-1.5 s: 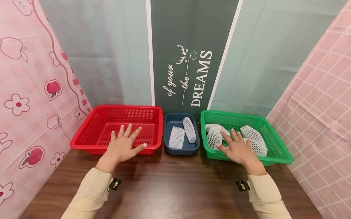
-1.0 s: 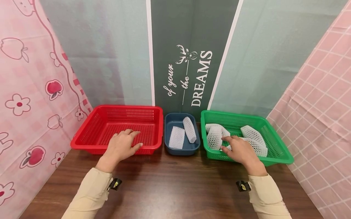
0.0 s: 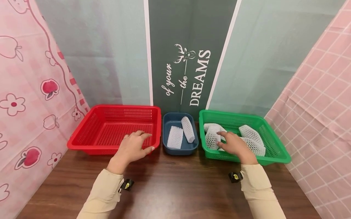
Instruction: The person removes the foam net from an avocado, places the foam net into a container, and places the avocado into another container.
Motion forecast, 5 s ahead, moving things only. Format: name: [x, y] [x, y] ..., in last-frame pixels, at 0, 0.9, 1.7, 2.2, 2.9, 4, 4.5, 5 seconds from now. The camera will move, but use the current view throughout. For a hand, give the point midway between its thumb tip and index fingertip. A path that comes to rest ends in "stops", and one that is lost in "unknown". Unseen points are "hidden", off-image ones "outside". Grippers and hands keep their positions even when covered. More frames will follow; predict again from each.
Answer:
white foam net: [212, 138] [212, 138] [210, 137] [210, 136] [211, 133] [214, 130] [209, 130] [202, 133]
dark green avocado: [212, 139] [212, 139] [210, 139] [210, 139] [211, 136] [213, 132] [209, 132] [202, 136]
left hand: [154, 143] [171, 149] [186, 157] [186, 164] [185, 161] [177, 154] [167, 155] [159, 156]
right hand: [222, 139] [215, 137] [210, 139] [210, 141] [212, 137] [214, 130] [211, 134] [203, 140]

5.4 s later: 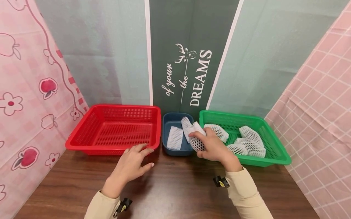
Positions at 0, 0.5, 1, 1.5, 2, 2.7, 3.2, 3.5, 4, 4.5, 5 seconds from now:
white foam net: [196, 139] [189, 144] [184, 149] [177, 155] [175, 160] [175, 163] [176, 162] [176, 162] [177, 162] stops
dark green avocado: [197, 142] [191, 146] [185, 151] [180, 157] [178, 161] [177, 164] [177, 163] [178, 163] stops
left hand: [155, 159] [151, 161] [150, 165] [147, 169] [145, 170] [145, 170] [151, 168] [154, 166] [160, 165] [163, 161] [168, 166]
right hand: [197, 145] [193, 145] [190, 150] [184, 158] [182, 162] [182, 162] [186, 163] [188, 163] [191, 164] stops

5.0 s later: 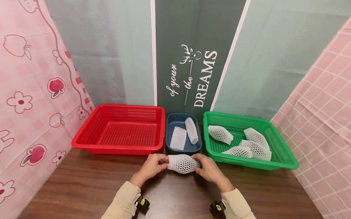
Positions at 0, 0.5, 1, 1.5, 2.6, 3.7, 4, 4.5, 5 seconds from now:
dark green avocado: [184, 164] [185, 165] [184, 164] [182, 164] [177, 164] stops

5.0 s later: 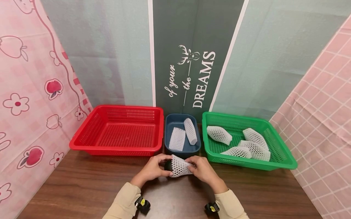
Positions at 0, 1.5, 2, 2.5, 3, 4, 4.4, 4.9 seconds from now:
white foam net: [181, 167] [184, 164] [182, 160] [185, 151] [183, 140] [177, 134] [180, 134] [182, 131]
dark green avocado: [174, 166] [161, 167] [154, 167] [145, 167] [140, 167] [135, 168] [135, 167] [138, 159]
left hand: [175, 169] [160, 170] [153, 171] [145, 171] [139, 171] [134, 170] [135, 171] [137, 163]
right hand: [191, 167] [195, 165] [194, 162] [195, 151] [194, 140] [187, 135] [186, 138] [179, 140]

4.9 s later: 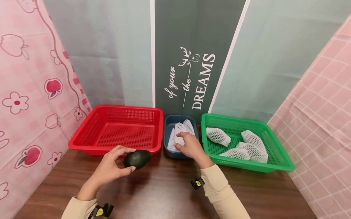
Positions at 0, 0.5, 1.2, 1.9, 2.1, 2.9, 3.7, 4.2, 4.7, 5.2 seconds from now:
dark green avocado: [138, 159] [138, 150] [137, 137] [140, 136] [141, 138] [142, 144] stops
left hand: [136, 163] [137, 153] [136, 140] [139, 144] [142, 147] [160, 151] [173, 155] [179, 159] [183, 164] [184, 168]
right hand: [179, 141] [170, 143] [163, 142] [167, 145] [171, 147] [182, 151] [195, 149] [204, 145] [213, 144] [222, 146]

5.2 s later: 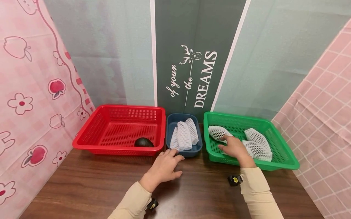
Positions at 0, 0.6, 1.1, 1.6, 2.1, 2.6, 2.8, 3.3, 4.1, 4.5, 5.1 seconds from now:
avocado in white foam net: [248, 152] [248, 152] [248, 152] [235, 152] [235, 152] [233, 152] [233, 150] [234, 144] [233, 144] [229, 143] [218, 148]
left hand: [186, 167] [190, 170] [192, 173] [191, 173] [191, 173] [191, 173] [190, 172] [190, 163] [183, 165] [176, 163] [168, 165]
right hand: [225, 144] [232, 147] [237, 150] [238, 151] [238, 152] [239, 152] [237, 149] [238, 143] [237, 144] [232, 143] [220, 147]

